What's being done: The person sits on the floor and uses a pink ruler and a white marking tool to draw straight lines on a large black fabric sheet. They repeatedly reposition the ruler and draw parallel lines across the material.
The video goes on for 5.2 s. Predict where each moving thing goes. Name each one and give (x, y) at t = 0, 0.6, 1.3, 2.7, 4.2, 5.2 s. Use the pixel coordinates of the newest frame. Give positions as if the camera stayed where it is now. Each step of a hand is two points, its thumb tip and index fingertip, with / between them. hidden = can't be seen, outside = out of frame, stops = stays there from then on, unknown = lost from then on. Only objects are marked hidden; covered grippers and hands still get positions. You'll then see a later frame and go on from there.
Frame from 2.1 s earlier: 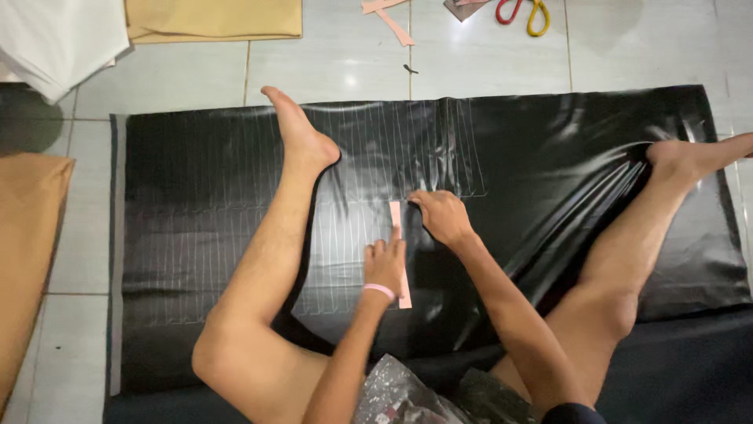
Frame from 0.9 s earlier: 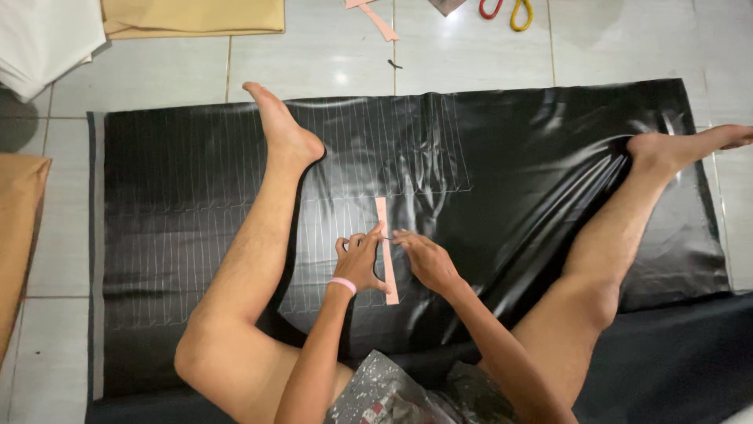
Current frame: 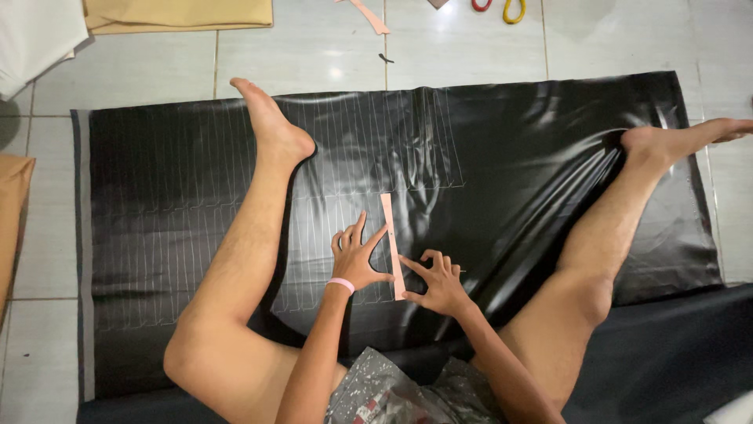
thin marking tool: (461, 271) (460, 268) (386, 280) (414, 291) (455, 267) (468, 266)
left hand: (394, 285)/(386, 227) (394, 290)/(385, 225) (422, 255)/(426, 248) (393, 290)/(386, 229) (401, 255)/(392, 245) (405, 285)/(392, 225)
right hand: (402, 297)/(403, 260) (402, 295)/(402, 258) (394, 282)/(387, 281) (428, 289)/(416, 285) (460, 263)/(456, 262) (409, 298)/(408, 257)

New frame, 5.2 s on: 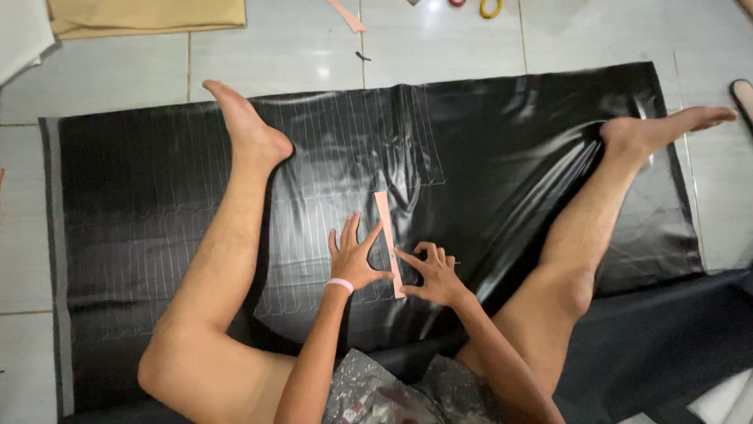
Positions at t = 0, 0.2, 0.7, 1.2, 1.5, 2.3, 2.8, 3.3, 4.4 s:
pink ruler strip: (389, 245) (390, 243) (390, 244) (389, 245) (389, 241) (390, 242) (395, 248) (394, 243) (409, 248)
thin marking tool: (456, 263) (456, 263) (456, 263) (455, 265) (454, 263) (422, 224) (400, 198) (406, 305) (475, 271)
left hand: (395, 283)/(381, 224) (394, 282)/(381, 223) (395, 283)/(382, 223) (396, 285)/(383, 223) (398, 272)/(389, 231) (403, 271)/(406, 248) (397, 289)/(391, 234) (398, 287)/(390, 233) (412, 284)/(395, 225)
right hand: (399, 296)/(398, 255) (398, 293)/(397, 253) (400, 294)/(397, 254) (398, 294)/(397, 254) (403, 281)/(405, 243) (402, 275)/(397, 266) (411, 198)/(400, 192) (426, 309)/(414, 301) (416, 299)/(417, 257)

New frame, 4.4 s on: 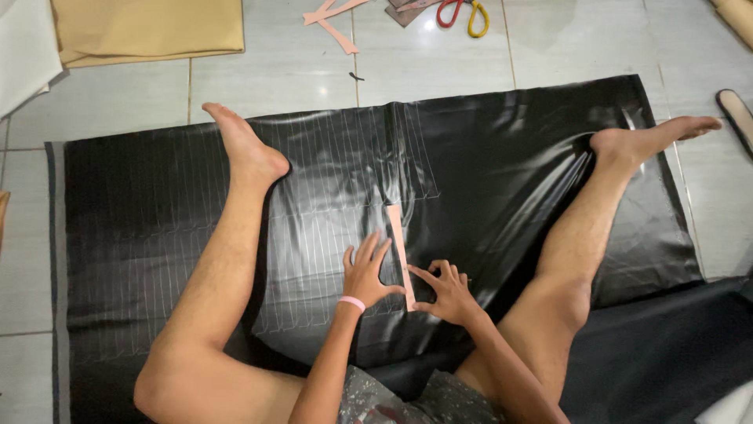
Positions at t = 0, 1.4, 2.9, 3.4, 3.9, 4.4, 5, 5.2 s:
pink ruler strip: (402, 258) (394, 241) (400, 248) (397, 253) (397, 251) (397, 252) (408, 252) (406, 250)
thin marking tool: (468, 280) hidden (420, 313) (411, 310) (407, 264) (408, 265) (475, 274) (474, 270)
left hand: (406, 294)/(389, 236) (420, 282)/(413, 248) (406, 294)/(395, 241) (404, 298)/(391, 244) (402, 298)/(390, 244) (403, 299)/(390, 244) (410, 293)/(396, 228) (409, 288)/(398, 231)
right hand: (411, 309)/(411, 267) (427, 240)/(428, 227) (438, 319)/(420, 310) (433, 311)/(419, 307) (422, 266)/(410, 262) (424, 266)/(413, 260) (420, 305)/(418, 257) (419, 302)/(414, 261)

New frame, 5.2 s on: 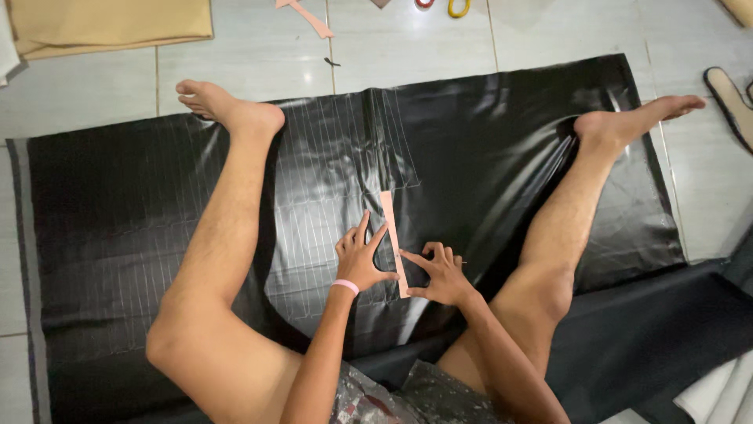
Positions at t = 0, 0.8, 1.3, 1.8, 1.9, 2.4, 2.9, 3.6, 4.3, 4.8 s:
pink ruler strip: (395, 244) (394, 244) (391, 238) (394, 236) (395, 237) (398, 250) (393, 243) (391, 242) (401, 260) (397, 259)
thin marking tool: (464, 263) (462, 263) hidden hidden hidden (404, 201) (411, 304) (402, 255) hidden hidden
left hand: (398, 282)/(386, 225) (400, 284)/(386, 225) (412, 261)/(401, 237) (418, 283)/(420, 255) (413, 281)/(420, 253) (400, 277)/(396, 238) (400, 288)/(389, 234) (396, 290)/(385, 234) (391, 297)/(369, 241) (388, 292)/(370, 247)
right hand: (409, 296)/(403, 255) (407, 296)/(401, 254) (421, 240)/(433, 216) (401, 281)/(396, 278) (409, 269)/(402, 258) (415, 201)/(407, 196) (429, 307)/(414, 303) (418, 258)/(408, 254) (408, 301)/(408, 258) (406, 311)/(406, 267)

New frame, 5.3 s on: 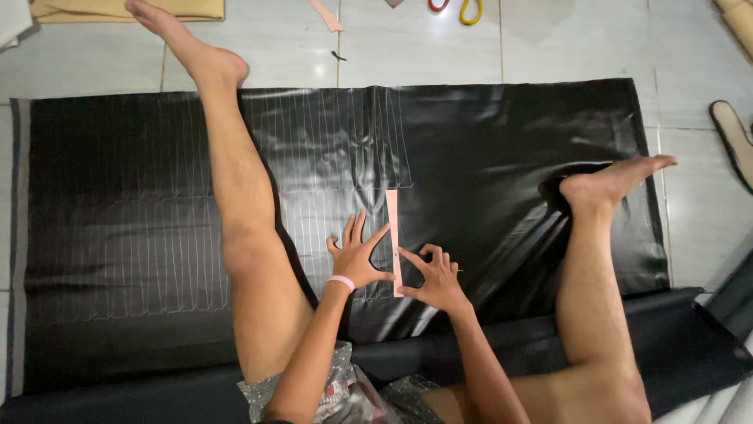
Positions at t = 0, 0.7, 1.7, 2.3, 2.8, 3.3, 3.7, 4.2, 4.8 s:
thin marking tool: (459, 271) (455, 272) hidden (399, 198) (406, 294) (405, 254) (405, 251) (473, 266) (473, 261)
left hand: (393, 284)/(388, 228) (393, 291)/(386, 229) (411, 275)/(409, 250) (391, 287)/(389, 234) (397, 283)/(390, 230) (395, 284)/(388, 233) (396, 284)/(388, 235) (407, 285)/(399, 228) (404, 285)/(400, 228)
right hand: (398, 296)/(401, 253) (396, 295)/(401, 255) (397, 265)/(393, 262) (413, 208)/(405, 201) (424, 300)/(413, 294) (416, 255)/(407, 250) (418, 257)/(408, 250) (415, 291)/(418, 246) (410, 290)/(411, 249)

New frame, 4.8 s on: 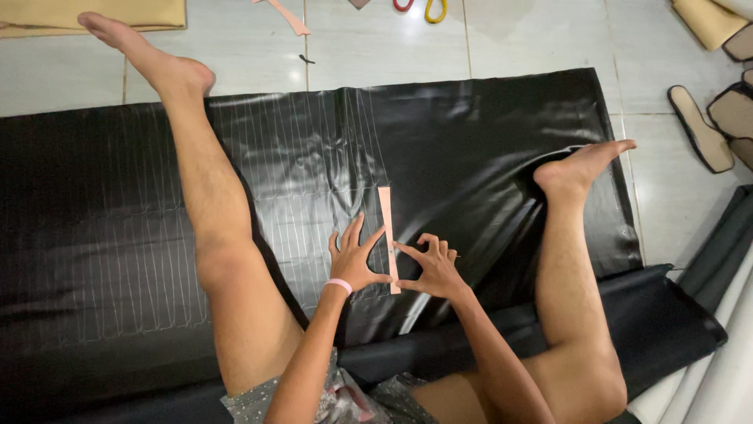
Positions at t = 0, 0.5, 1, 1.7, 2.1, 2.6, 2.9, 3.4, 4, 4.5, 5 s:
pink ruler strip: (389, 240) (388, 239) (386, 243) (378, 233) (379, 236) (372, 234) (374, 233) (374, 235) (354, 248) (349, 258) (345, 250)
thin marking tool: (458, 256) (456, 256) (454, 259) (400, 216) (366, 188) (376, 250) (382, 287) (384, 252) (429, 248) (448, 259) (459, 265)
left hand: (391, 285)/(384, 228) (391, 285)/(383, 227) (390, 291)/(381, 230) (389, 271)/(385, 237) (398, 255)/(394, 236) (374, 280)/(370, 223) (376, 280)/(371, 222) (375, 283)/(372, 223) (354, 253)/(344, 245) (348, 270)/(337, 259) (348, 263)/(335, 245)
right hand: (398, 289)/(396, 247) (397, 290)/(396, 249) (395, 291)/(397, 248) (377, 279)/(371, 281) (379, 189)/(369, 187) (398, 283)/(380, 267) (403, 295)/(389, 290) (394, 253)/(385, 250) (439, 252)/(430, 245) (460, 260)/(449, 252) (470, 265)/(461, 258)

